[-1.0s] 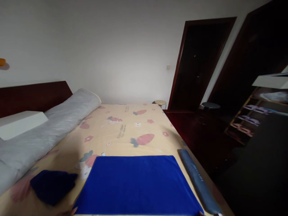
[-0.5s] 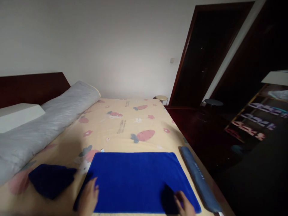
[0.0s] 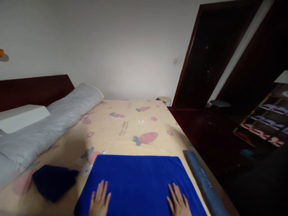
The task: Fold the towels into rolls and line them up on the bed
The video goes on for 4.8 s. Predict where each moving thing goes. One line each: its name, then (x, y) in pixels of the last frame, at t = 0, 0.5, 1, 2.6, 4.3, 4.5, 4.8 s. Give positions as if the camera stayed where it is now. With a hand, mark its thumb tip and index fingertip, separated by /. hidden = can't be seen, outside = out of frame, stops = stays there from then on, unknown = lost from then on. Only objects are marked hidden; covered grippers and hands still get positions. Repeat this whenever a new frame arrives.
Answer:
left hand: (108, 194)/(108, 181) (133, 187)/(135, 175) (102, 186)/(102, 176) (101, 160)/(98, 155) (86, 204)/(82, 194) (105, 198)/(101, 186) (130, 193)/(129, 180)
right hand: (167, 198)/(167, 184) (145, 190)/(142, 176) unknown

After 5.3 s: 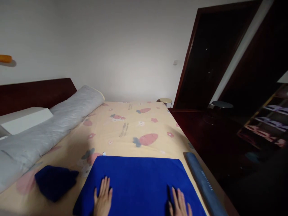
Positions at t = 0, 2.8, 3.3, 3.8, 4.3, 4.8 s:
large blue towel: (139, 184) (143, 174) (140, 160) (138, 153) (138, 152) (138, 155)
left hand: (111, 189)/(111, 177) (119, 137)/(119, 136) (102, 134)/(103, 135) (102, 132)/(102, 135) (105, 144)/(104, 139) (106, 142)/(103, 142)
right hand: (167, 200)/(171, 187) (180, 173)/(180, 176) (181, 138)/(177, 134) (170, 130)/(169, 130) (167, 136)/(167, 131) (168, 141)/(172, 143)

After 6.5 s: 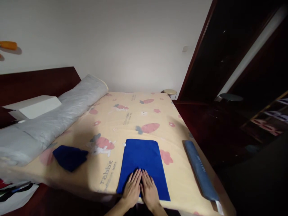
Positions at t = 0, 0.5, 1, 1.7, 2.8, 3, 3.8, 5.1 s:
large blue towel: (143, 166) (143, 166) (143, 166) (143, 166) (143, 166) (143, 166) (142, 165) (141, 161)
left hand: (137, 185)/(142, 173) (133, 180)/(136, 168) (135, 171)/(137, 161) (137, 151)/(138, 144) (125, 189)/(128, 176) (128, 193)/(133, 179) (123, 194)/(127, 183) (118, 177)/(119, 176)
right hand: (142, 185)/(140, 173) (143, 180)/(144, 168) (147, 173)/(148, 163) (144, 154)/(142, 148) (161, 200)/(157, 186) (159, 198)/(153, 184) (164, 200)/(156, 190) (165, 183)/(163, 182)

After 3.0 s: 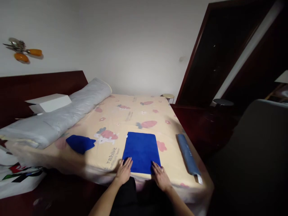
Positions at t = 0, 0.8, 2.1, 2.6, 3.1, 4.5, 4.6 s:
left hand: (130, 170)/(134, 160) (125, 172)/(129, 165) (121, 159)/(122, 159) (124, 162)/(128, 160) (131, 162)/(130, 157) (121, 165)/(125, 166) (121, 165)/(125, 165)
right hand: (155, 175)/(150, 166) (159, 176)/(153, 170) (160, 164)/(158, 164) (160, 169)/(155, 166) (136, 170)/(134, 163) (162, 175)/(157, 173) (163, 174)/(158, 171)

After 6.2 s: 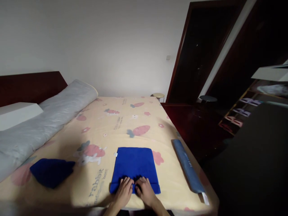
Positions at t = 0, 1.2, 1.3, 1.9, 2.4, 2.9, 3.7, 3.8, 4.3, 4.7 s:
left hand: (130, 186)/(134, 184) (113, 184)/(114, 173) (114, 191)/(118, 180) (115, 187)/(123, 181) (124, 177)/(127, 172) (117, 176)/(119, 169) (132, 172)/(135, 163) (125, 170)/(127, 162) (130, 169)/(133, 161) (118, 185)/(125, 176)
right hand: (138, 187)/(135, 187) (156, 184)/(155, 177) (156, 193)/(153, 182) (157, 185)/(152, 182) (147, 177)/(144, 173) (156, 172)/(153, 169) (136, 172)/(135, 165) (144, 170)/(144, 165) (138, 168)/(137, 163) (153, 186)/(148, 177)

